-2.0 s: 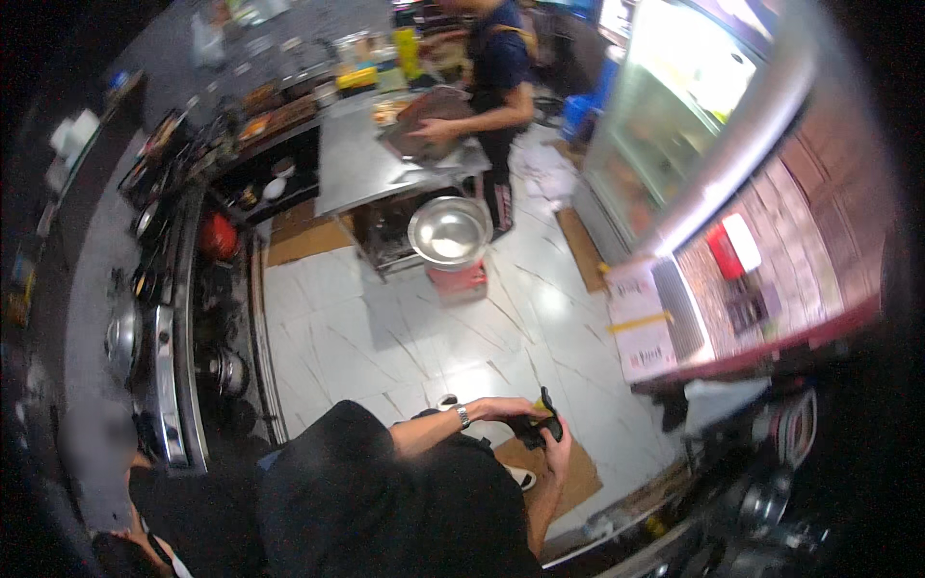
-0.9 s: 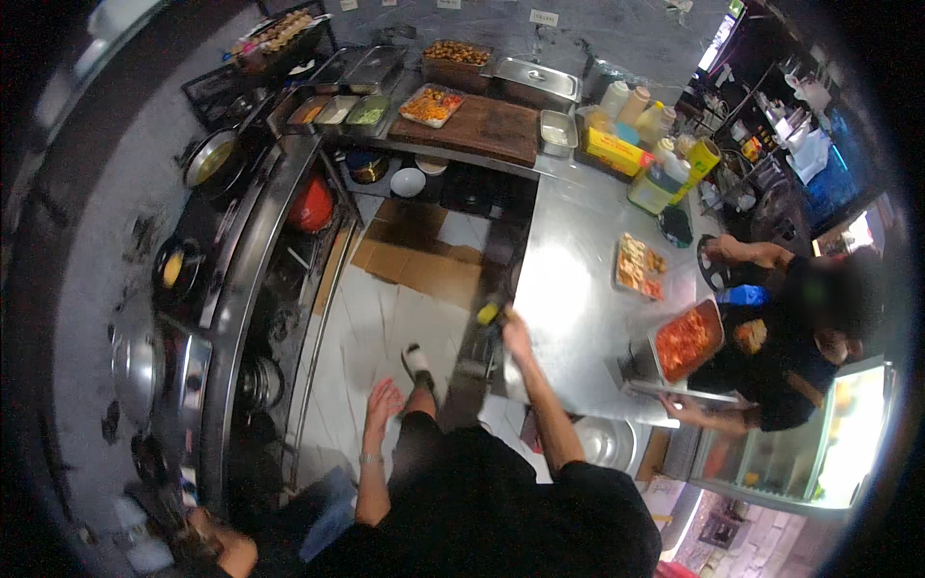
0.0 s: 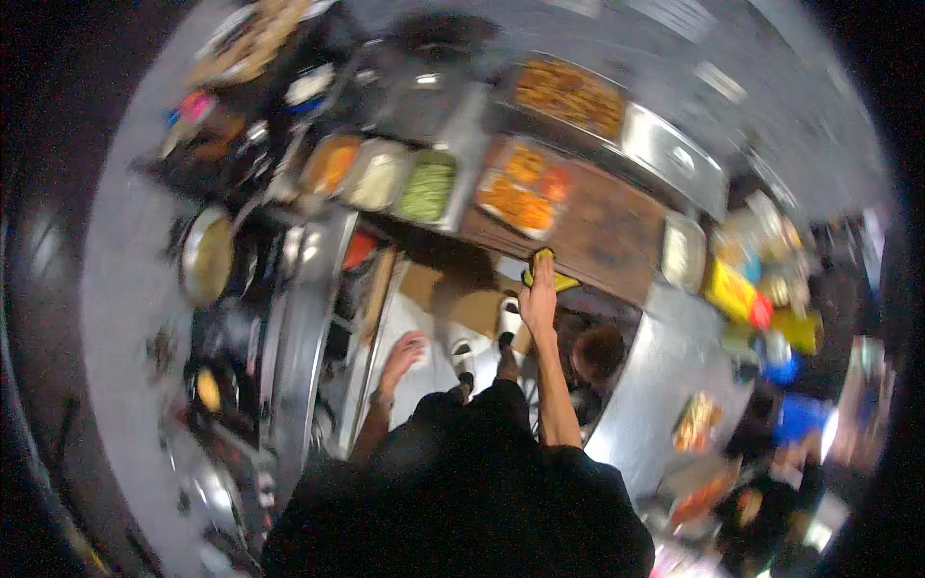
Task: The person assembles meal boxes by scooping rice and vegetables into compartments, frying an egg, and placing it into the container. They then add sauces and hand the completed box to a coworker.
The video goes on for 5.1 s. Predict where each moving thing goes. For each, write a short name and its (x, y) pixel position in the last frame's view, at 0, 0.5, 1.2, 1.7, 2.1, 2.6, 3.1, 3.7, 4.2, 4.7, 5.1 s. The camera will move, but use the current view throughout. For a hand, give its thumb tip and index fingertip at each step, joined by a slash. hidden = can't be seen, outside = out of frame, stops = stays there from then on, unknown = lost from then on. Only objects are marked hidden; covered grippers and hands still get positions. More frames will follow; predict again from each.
yellow and black cloth: (548, 273) (335, 291) (315, 261) stops
handful of shredded cucumber: hidden hidden hidden (475, 201) (500, 204) (499, 203) (500, 202) (501, 198) (501, 198) (501, 198) hidden
left hand: (418, 346)/(422, 336) (353, 291)/(333, 279) (386, 237)/(386, 232) (458, 189)/(465, 184) (496, 198)/(498, 190) (487, 192)/(496, 181) (486, 198)/(495, 183) (427, 221)/(430, 207) (432, 208)/(432, 202) (487, 214)/(498, 203) (475, 203)/(485, 191)
right hand: (527, 288)/(534, 257) (446, 293)/(442, 280) (418, 215)/(418, 215) (471, 207)/(470, 193) (510, 201)/(506, 189) (511, 203)/(506, 188) (520, 212)/(516, 194) (497, 230)/(491, 206) (534, 217)/(532, 205) (504, 223)/(505, 213) (495, 224)/(490, 206)

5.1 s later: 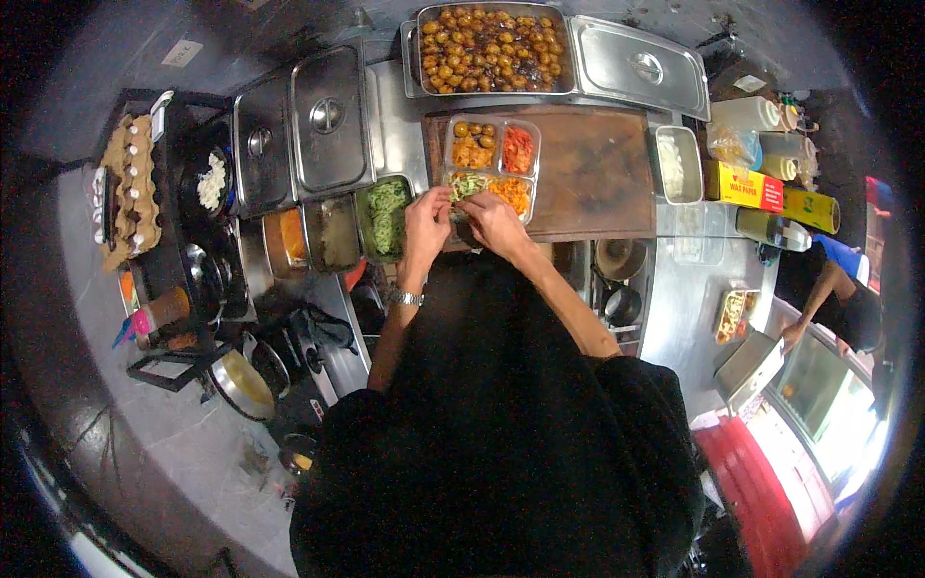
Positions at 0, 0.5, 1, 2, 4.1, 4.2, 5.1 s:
left hand: (444, 207)/(448, 190) (452, 202)/(451, 196) (402, 233)/(398, 219) (469, 197)/(472, 189) (392, 230)/(386, 223) (391, 230)/(385, 223) (470, 201)/(470, 193)
right hand: (474, 220)/(460, 205) (475, 200)/(468, 188) (484, 197)/(483, 190) (506, 206)/(503, 196) (546, 205)/(543, 182) (547, 206)/(545, 183) (484, 228)/(482, 213)

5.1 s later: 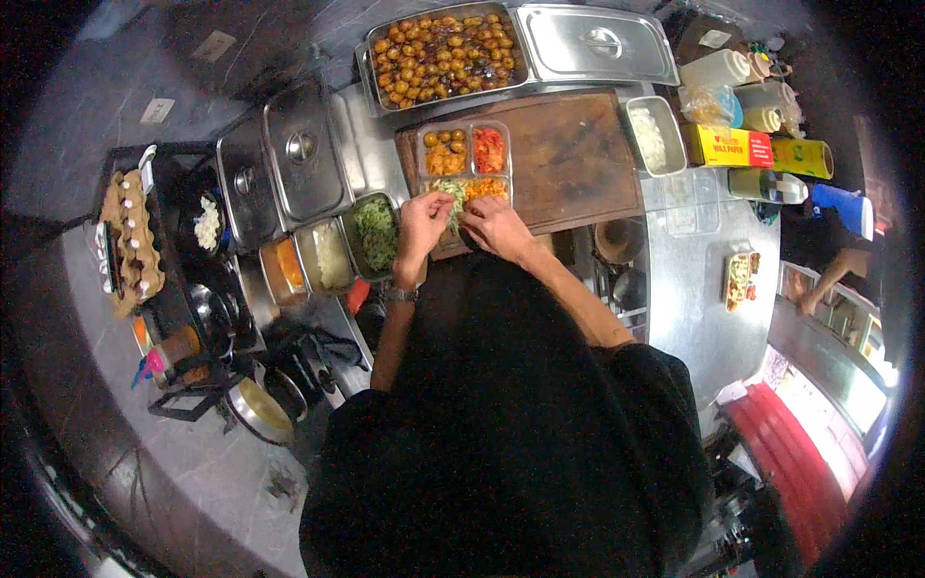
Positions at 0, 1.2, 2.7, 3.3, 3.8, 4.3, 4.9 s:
clear compartment meal box: (464, 169) (464, 169) (464, 169) (467, 173) (466, 176) (502, 159) (517, 152)
left hand: (451, 206)/(450, 199) (436, 205)/(430, 196) (416, 205)/(422, 198) (426, 203)/(420, 195) (430, 214)/(421, 193) (502, 211)/(479, 190) (454, 234)/(444, 217)
right hand: (469, 231)/(465, 216) (485, 248)/(479, 225) (435, 214)/(431, 196) (518, 184)/(517, 174) (520, 202)/(519, 188) (531, 203)/(545, 160) (543, 159)/(551, 128)

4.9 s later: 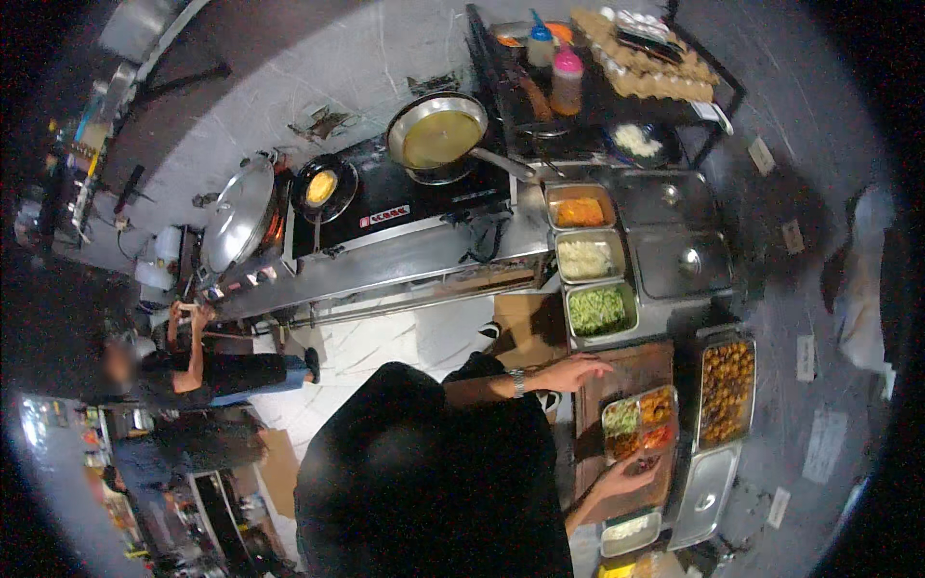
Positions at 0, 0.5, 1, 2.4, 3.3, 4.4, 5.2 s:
yellow and black cloth: (484, 233) (484, 233) (484, 233) (336, 243) (317, 266) (335, 246) (317, 253)
small black frying pan: (324, 188) (324, 188) (324, 188) (312, 195) (302, 197) (307, 194) (290, 196)
long metal spatula: hidden (587, 190) hidden (338, 161) (341, 175) (348, 175) (338, 186)
left hand: (593, 377)/(608, 370) (428, 338)/(429, 325) (350, 297)/(360, 296) (328, 252)/(343, 246) (327, 273)/(336, 272) (333, 239)/(345, 241) (323, 252)/(334, 261)
right hand: (641, 451)/(661, 456) (597, 214)/(602, 217) (615, 186)/(606, 190) (361, 142)/(364, 146) (358, 160)/(360, 164) (365, 162)/(369, 164) (363, 172)/(366, 175)

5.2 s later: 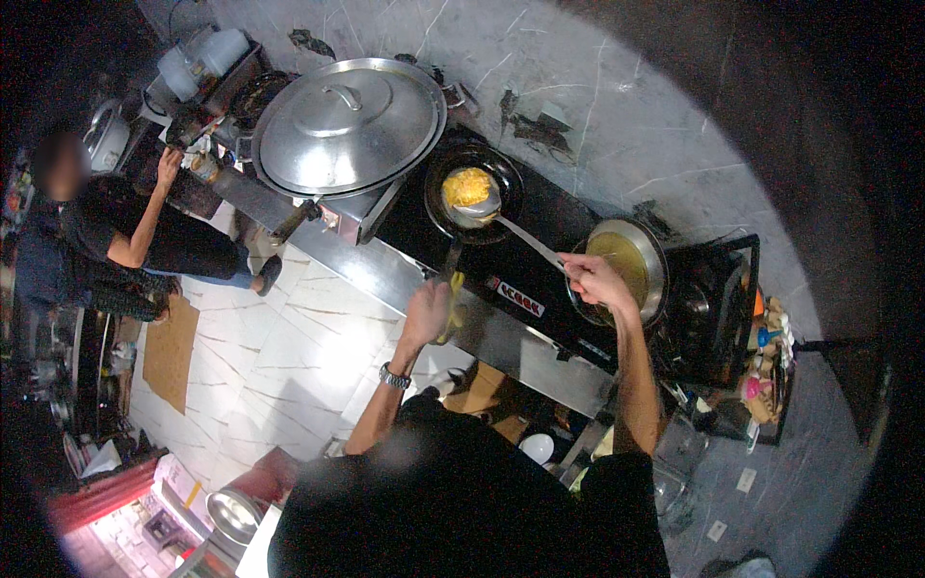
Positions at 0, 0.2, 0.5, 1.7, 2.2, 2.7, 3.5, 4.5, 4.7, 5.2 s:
yellow and black cloth: (452, 302) (459, 309) (458, 323) (444, 364) (397, 464) (427, 562) outside (430, 550) (439, 533) (462, 504)
small black frying pan: (471, 195) (477, 199) (480, 213) (504, 258) (367, 392) (348, 551) outside outside outside (513, 560)
fried egg: (465, 186) (475, 178) (483, 190) (486, 250) (360, 362) (338, 473) (388, 567) (465, 567) (488, 558) (537, 560)
long metal spatula: (520, 234) (529, 236) (537, 236) (607, 278) (460, 346) (361, 454) (350, 570) outside outside outside
left hand: (444, 283)/(441, 295) (449, 292)/(446, 303) (450, 304)/(449, 311) (442, 346)/(440, 354) (386, 468)/(391, 467) (413, 564)/(416, 559) outside (438, 559)/(438, 548) (451, 542)/(453, 531) (480, 512)/(477, 505)
right hand: (565, 265)/(555, 257) (564, 271)/(556, 262) (583, 274)/(574, 261) (670, 338)/(659, 315) (540, 333)/(529, 321) (386, 416)/(375, 409) (316, 562)/(315, 560) outside outside outside

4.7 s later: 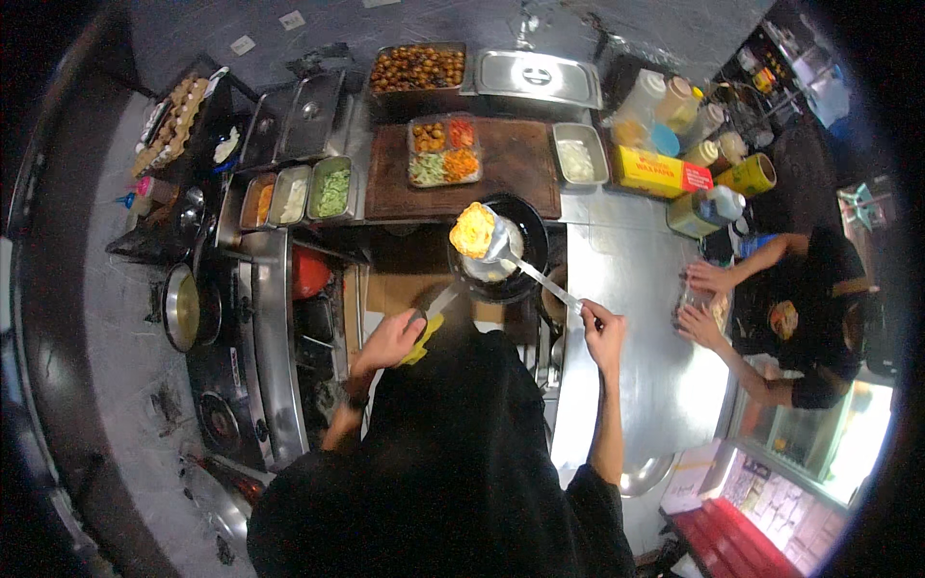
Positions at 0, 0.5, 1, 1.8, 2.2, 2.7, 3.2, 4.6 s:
yellow and black cloth: (422, 337) (379, 332) (369, 337) (362, 332) (356, 328) (349, 331) (355, 339) (269, 431)
small black frying pan: (497, 249) (425, 228) (410, 235) (400, 232) (402, 233) (393, 236) (389, 240) (214, 425)
fried egg: (473, 230) (453, 174) (459, 166) (455, 166) stops
long metal spatula: (539, 277) (501, 218) (510, 186) (500, 157) (496, 141) (478, 110) (451, 124) (214, 402)
left hand: (421, 321)/(420, 318) (376, 310)/(384, 308) (364, 316)/(373, 318) (356, 309)/(367, 312) (352, 305)/(363, 309) (347, 307)/(356, 311) (347, 318)/(355, 321) (254, 442)/(255, 431)
right hand: (584, 309)/(583, 303) (545, 250)/(545, 247) (556, 202)/(553, 187) (546, 174)/(544, 156) (541, 134)/(541, 132) (504, 108)/(514, 104) (486, 125)/(488, 119) (246, 388)/(237, 384)

